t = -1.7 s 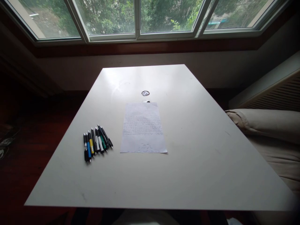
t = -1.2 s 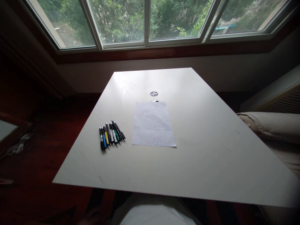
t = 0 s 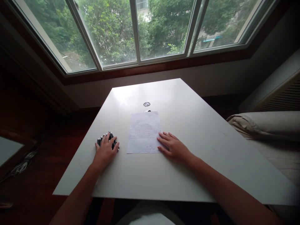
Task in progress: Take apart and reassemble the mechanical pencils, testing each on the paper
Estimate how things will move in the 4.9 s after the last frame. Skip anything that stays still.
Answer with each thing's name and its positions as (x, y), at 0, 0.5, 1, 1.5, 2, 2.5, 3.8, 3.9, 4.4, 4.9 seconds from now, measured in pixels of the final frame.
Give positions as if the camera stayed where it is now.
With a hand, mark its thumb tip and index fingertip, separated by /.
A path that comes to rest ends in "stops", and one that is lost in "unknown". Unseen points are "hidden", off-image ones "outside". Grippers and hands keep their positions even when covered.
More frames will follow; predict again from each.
bunch of mechanical pencils: (107, 142) (106, 141) (106, 144) (105, 144) (106, 145) (107, 142) (113, 137) stops
left hand: (118, 143)/(117, 137) (116, 146)/(116, 140) (115, 148)/(115, 141) (110, 145)/(110, 139) (111, 145)/(111, 138) (115, 145)/(116, 136) (110, 136)/(111, 130) (112, 136)/(113, 129) (150, 145)/(150, 135) (149, 144)/(150, 133)

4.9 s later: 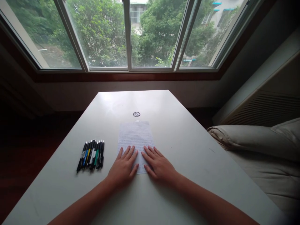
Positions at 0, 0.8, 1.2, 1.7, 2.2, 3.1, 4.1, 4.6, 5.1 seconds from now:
black mechanical pencil: (102, 154) (102, 154) (102, 154) (102, 154) (102, 154) hidden (133, 167) (138, 168) (138, 169)
left hand: (138, 165)/(140, 151) (119, 156)/(122, 153) (131, 168)/(134, 154) (134, 169)/(137, 155) (134, 169)/(137, 155) (113, 152)/(110, 149) (132, 170)/(132, 169) (134, 172)/(136, 169) (133, 173)/(134, 170)
right hand: (146, 167)/(141, 152) (163, 151)/(160, 150) (155, 156)/(152, 147) (143, 171)/(140, 154) (143, 171)/(139, 155) (144, 170)/(141, 157) (147, 175)/(145, 164) (149, 170)/(153, 174) (148, 173)/(150, 173)

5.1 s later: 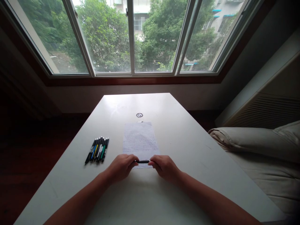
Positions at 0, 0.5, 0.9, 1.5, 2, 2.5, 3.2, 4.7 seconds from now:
black mechanical pencil: (142, 162) (142, 162) (141, 162) (141, 162) (141, 163) (139, 161) (139, 164) (131, 156)
left hand: (137, 164)/(138, 162) (137, 164)/(138, 162) (137, 165)/(137, 164) (138, 165)/(138, 164) (138, 165)/(138, 164) (137, 164)/(137, 163) (137, 167)/(137, 163) (131, 160)/(137, 153)
right hand: (150, 164)/(152, 165) (151, 165)/(150, 162) (151, 164)/(149, 163) (150, 165)/(149, 160) (150, 165)/(148, 161) (150, 162)/(148, 161) (150, 166)/(147, 163) (142, 158)/(141, 155)

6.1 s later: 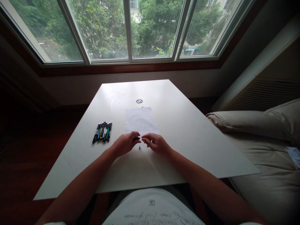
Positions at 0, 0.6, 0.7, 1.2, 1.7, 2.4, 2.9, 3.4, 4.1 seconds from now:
black mechanical pencil: (133, 139) (130, 139) (129, 139) (125, 137) (127, 139) (128, 138) (130, 137) (137, 142) (148, 137)
small metal spring: hidden (147, 135) (147, 136) (145, 143) (146, 147) stops
thin pencil refill tube: (141, 138) (142, 136) (141, 136) (136, 131) (138, 135) (159, 139) (155, 151) (154, 154) (154, 154)
left hand: (140, 142)/(139, 136) (137, 139)/(139, 138) (137, 139)/(138, 139) (132, 134)/(133, 134) (134, 137)/(135, 137) (135, 137)/(137, 136) (135, 137)/(137, 134) (142, 144)/(151, 134) (144, 147)/(146, 130)
right hand: (144, 140)/(142, 140) (148, 136)/(147, 137) (147, 136)/(147, 138) (149, 143)/(149, 143) (151, 146)/(150, 145) (162, 134)/(164, 139) (157, 141)/(157, 141) (145, 146)/(145, 144) (147, 141)/(146, 138)

